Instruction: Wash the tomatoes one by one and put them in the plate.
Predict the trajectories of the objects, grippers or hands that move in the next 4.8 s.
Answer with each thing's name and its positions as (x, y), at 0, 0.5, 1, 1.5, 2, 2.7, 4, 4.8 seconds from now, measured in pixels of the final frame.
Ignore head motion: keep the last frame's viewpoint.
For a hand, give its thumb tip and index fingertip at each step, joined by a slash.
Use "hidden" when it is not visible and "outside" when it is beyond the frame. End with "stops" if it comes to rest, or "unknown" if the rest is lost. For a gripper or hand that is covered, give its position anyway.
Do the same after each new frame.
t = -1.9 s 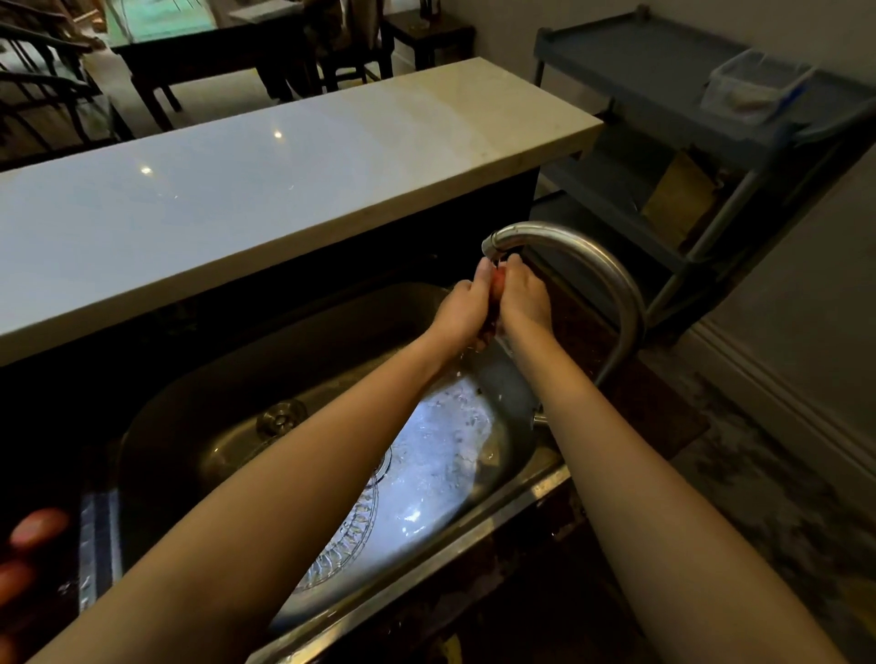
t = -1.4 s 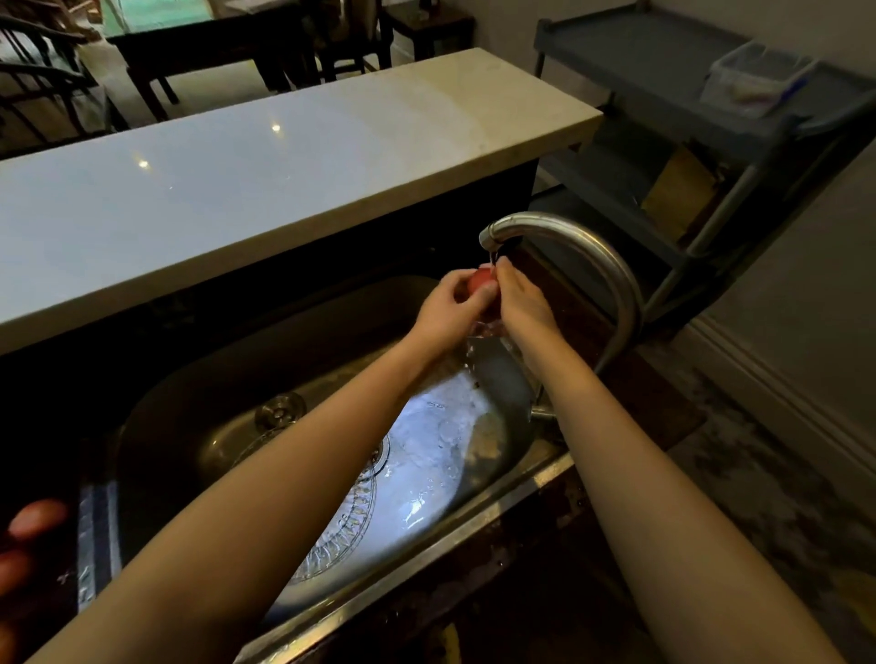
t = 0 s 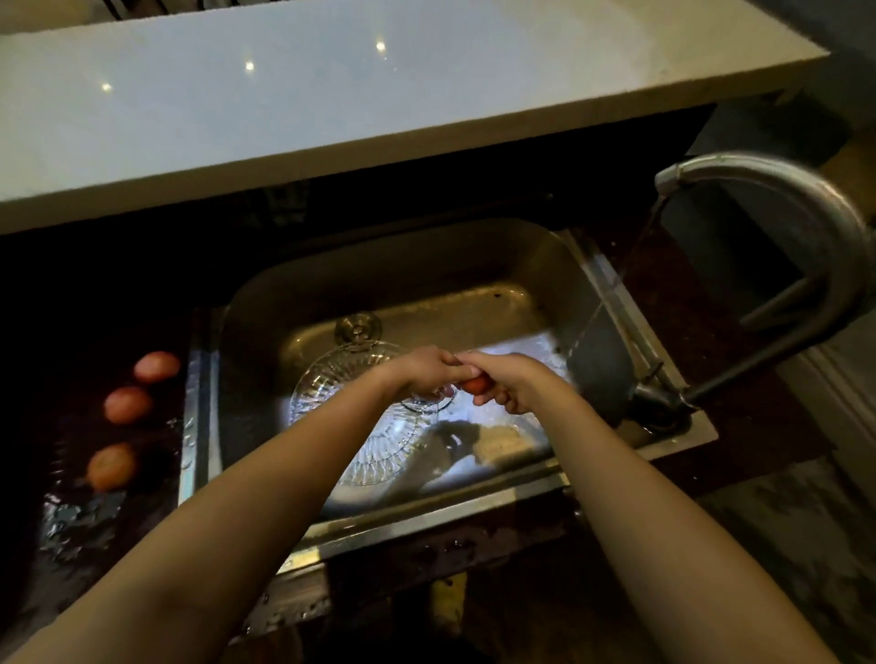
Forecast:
small red tomato: (476, 382) (349, 395) (342, 410) stops
dark red tomato: (156, 366) (156, 366) (156, 366) (156, 366) (153, 365) (348, 248) (631, 270) hidden
left hand: (477, 370)/(470, 376) (254, 459)/(263, 430) (234, 478)/(228, 446) (238, 478)/(220, 441) (237, 480)/(219, 443) (314, 231)/(347, 252) (637, 280)/(650, 251) (632, 211)/(647, 262)
right hand: (457, 353)/(468, 385) (343, 417)/(342, 386) (335, 432)/(332, 400) (195, 357)/(192, 319) (157, 381)/(148, 349) (347, 274)/(334, 229) (657, 265)/(633, 247) (647, 218)/(619, 235)

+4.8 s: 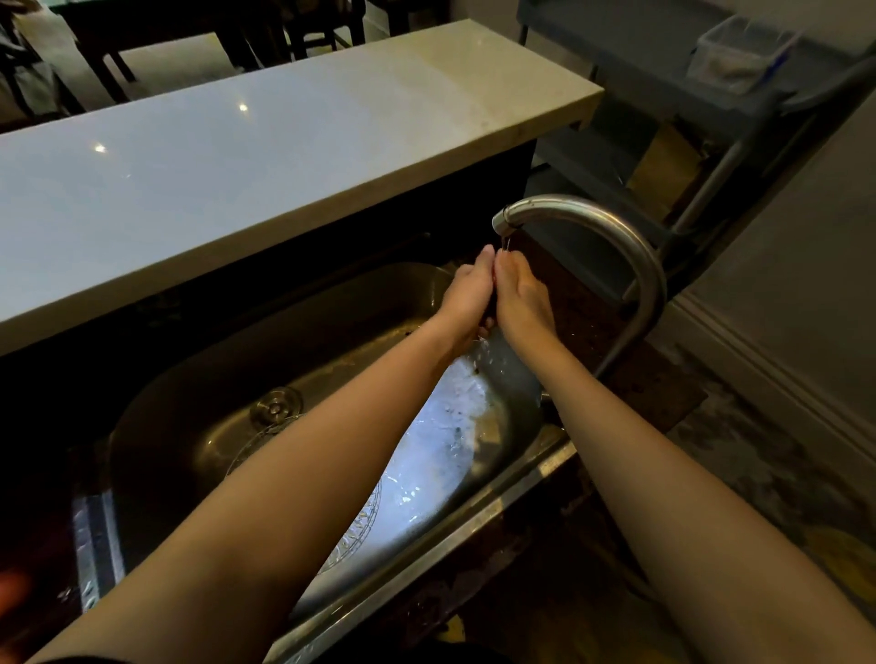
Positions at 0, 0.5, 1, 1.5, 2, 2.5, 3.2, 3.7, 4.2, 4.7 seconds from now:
dark red tomato: hidden hidden hidden hidden (486, 297) (462, 333) (418, 354) (384, 396) (275, 471) (302, 485)
left hand: (489, 248)/(515, 288) (494, 242)/(494, 273) (499, 237)/(491, 264) (491, 240)/(503, 279) (481, 265)/(490, 279) (459, 307)/(460, 328) (413, 346)/(419, 325) (381, 389)/(384, 377) (182, 585)/(171, 533) (168, 641)/(133, 600)
right hand: (502, 252)/(486, 269) (508, 245)/(499, 273) (514, 237)/(495, 256) (506, 239)/(493, 265) (490, 265)/(480, 288) (444, 349)/(451, 311) (414, 366)/(415, 325) (380, 414)/(380, 373) (286, 492)/(275, 460) (304, 500)/(308, 473)

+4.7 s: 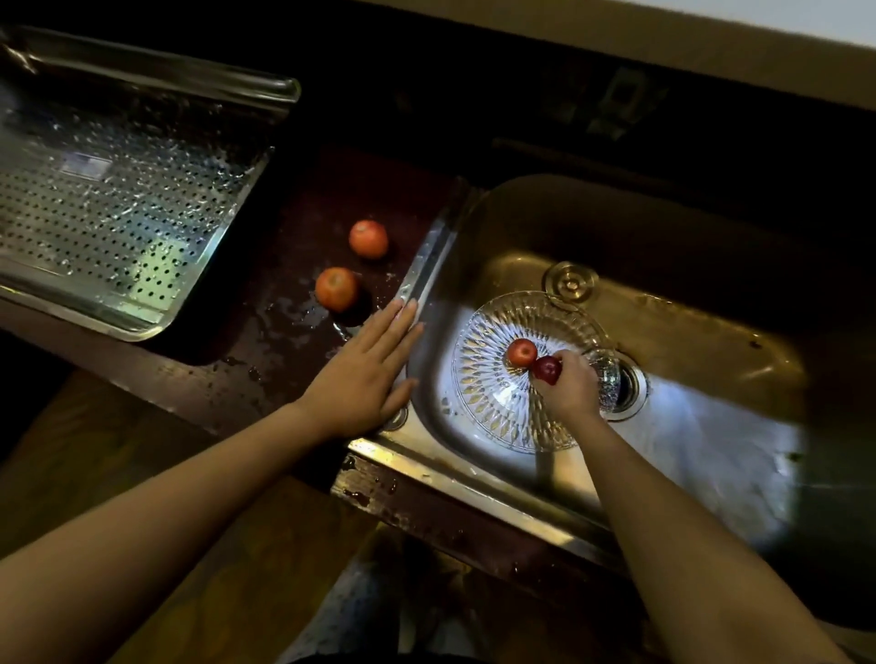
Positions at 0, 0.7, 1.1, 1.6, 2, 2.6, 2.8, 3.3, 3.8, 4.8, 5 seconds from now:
bright red tomato: (368, 238) (368, 238) (398, 217) (754, 308) outside outside outside outside outside outside outside
left hand: (417, 377)/(417, 326) (417, 377)/(414, 321) (417, 378)/(416, 315) (676, 264)/(682, 289) outside outside outside outside outside outside outside
right hand: (532, 378)/(551, 362) (368, 246)/(367, 193) (396, 238)/(394, 194) (705, 337)/(746, 275) outside outside outside outside outside outside outside

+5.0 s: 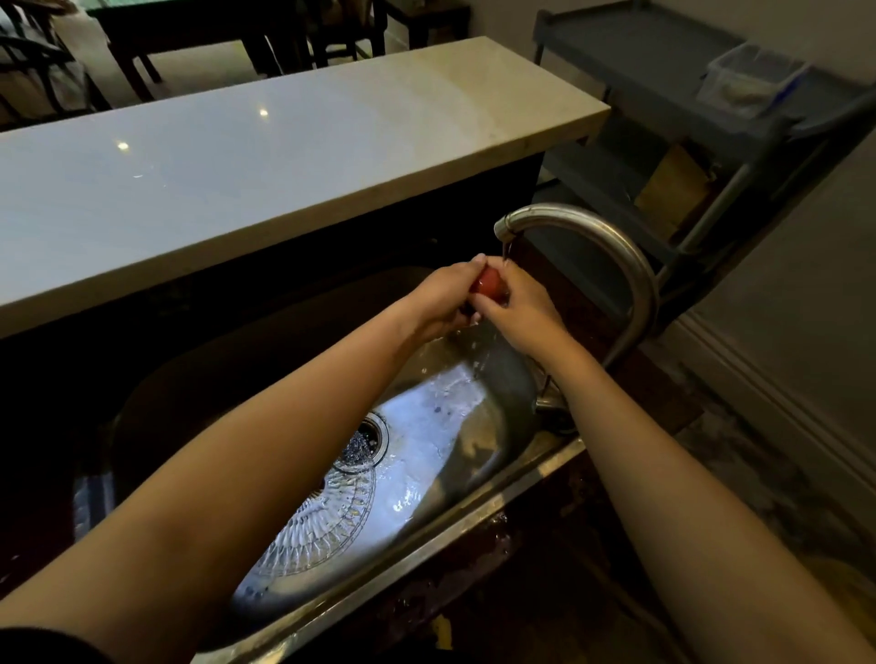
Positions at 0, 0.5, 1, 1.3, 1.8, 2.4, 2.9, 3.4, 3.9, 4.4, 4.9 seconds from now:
bright red tomato: (487, 282) (501, 280) (469, 328) (444, 352) (372, 408) (279, 454) (290, 463) (290, 463) (290, 463) (290, 463) hidden
orange tomato: outside outside outside outside outside outside outside outside outside (207, 387) (497, 317)
left hand: (482, 257)/(498, 271) (489, 257)/(508, 255) (469, 310)/(471, 322) (440, 334)/(444, 341) (312, 402)/(325, 388) (152, 616)/(150, 575) (168, 612)/(142, 574) outside/(105, 624) outside/(89, 620) (170, 373)/(214, 380) (496, 306)/(509, 316)
right hand: (472, 294)/(475, 257) (509, 256)/(490, 249) (448, 346)/(460, 312) (424, 365)/(438, 335) (374, 427)/(373, 388) (283, 466)/(298, 436) (273, 449)/(294, 442) (4, 617)/outside (3, 606)/outside (202, 420)/(183, 364) (487, 319)/(487, 288)

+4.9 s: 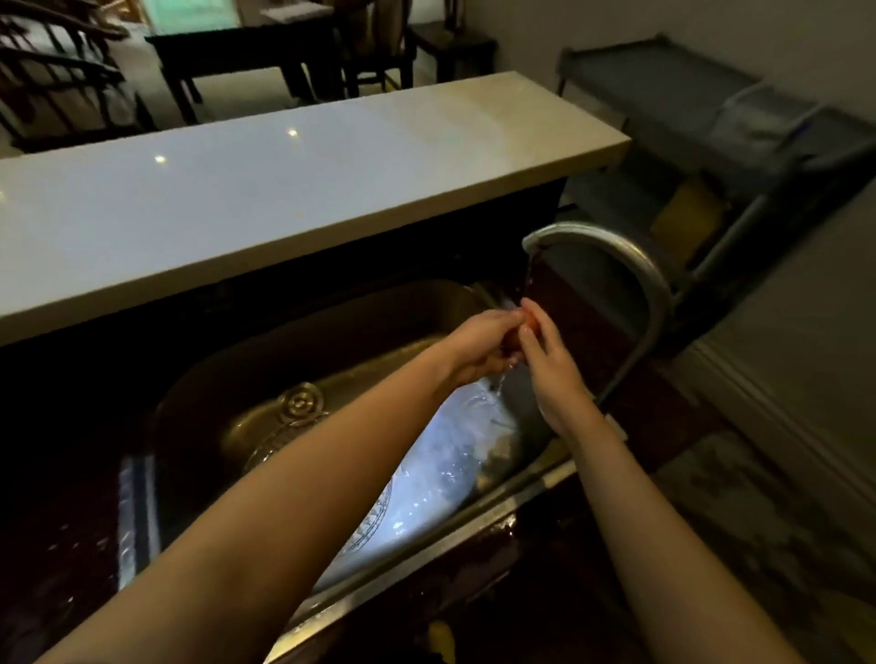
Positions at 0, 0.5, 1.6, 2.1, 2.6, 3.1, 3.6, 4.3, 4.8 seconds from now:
orange tomato: (523, 324) (538, 320) (533, 301) (541, 309) (536, 297) (529, 303) (527, 309) (489, 323) (371, 386)
metal faucet handle: (564, 403) (564, 403) (564, 403) (564, 403) (565, 380) (569, 382) (569, 389) (566, 385) (567, 407)
left hand: (522, 314)/(533, 325) (543, 295)/(559, 306) (538, 273)/(557, 282) (562, 280)/(560, 284) (551, 271)/(549, 282) (532, 269)/(541, 286) (543, 303)/(535, 292) (513, 318)/(492, 321) (384, 401)/(375, 377)
right hand: (514, 325)/(515, 297) (554, 292)/(535, 291) (545, 275)/(526, 274) (565, 289)/(552, 272) (557, 376)/(553, 369) (570, 387)/(559, 387) (566, 390)/(562, 389) (560, 394)/(561, 404) (449, 395)/(454, 381)

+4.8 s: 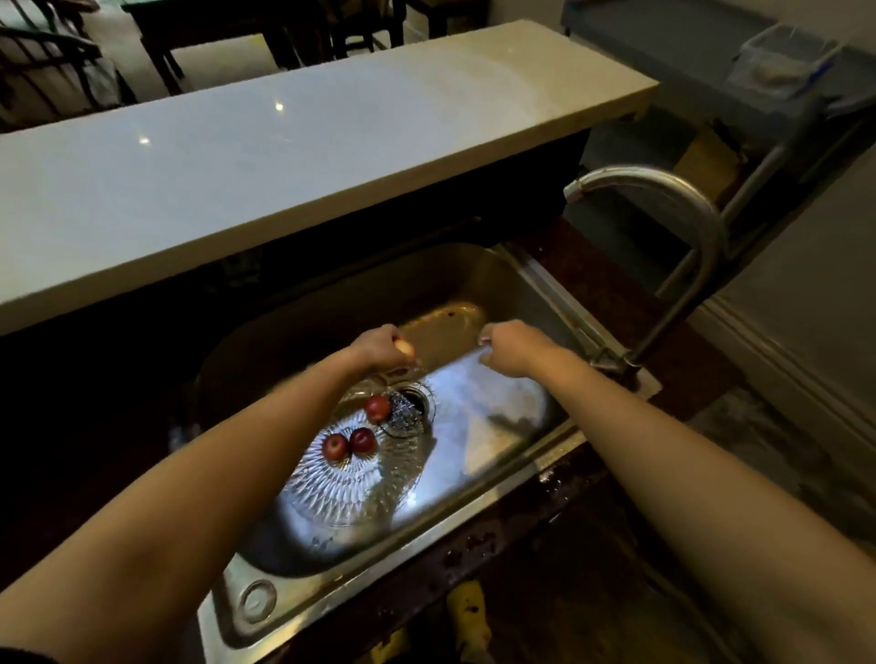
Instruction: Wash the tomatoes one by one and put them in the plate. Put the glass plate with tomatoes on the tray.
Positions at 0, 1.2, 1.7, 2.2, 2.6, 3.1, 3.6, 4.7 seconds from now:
bright red tomato: (378, 408) (378, 400) (370, 366) (359, 365) (347, 356) (28, 468) outside outside
patterned glass plate: (355, 453) (351, 446) (364, 417) (368, 418) (359, 410) (39, 564) outside outside
left hand: (416, 363)/(405, 342) (385, 414)/(379, 383) (375, 372)/(370, 351) (365, 365)/(363, 350) (351, 356)/(352, 344) (38, 480)/(2, 432) outside outside
right hand: (483, 353)/(485, 341) (401, 395)/(399, 416) (396, 344)/(402, 366) (397, 345)/(401, 351) (376, 326)/(386, 338) (92, 422)/(105, 458) outside outside

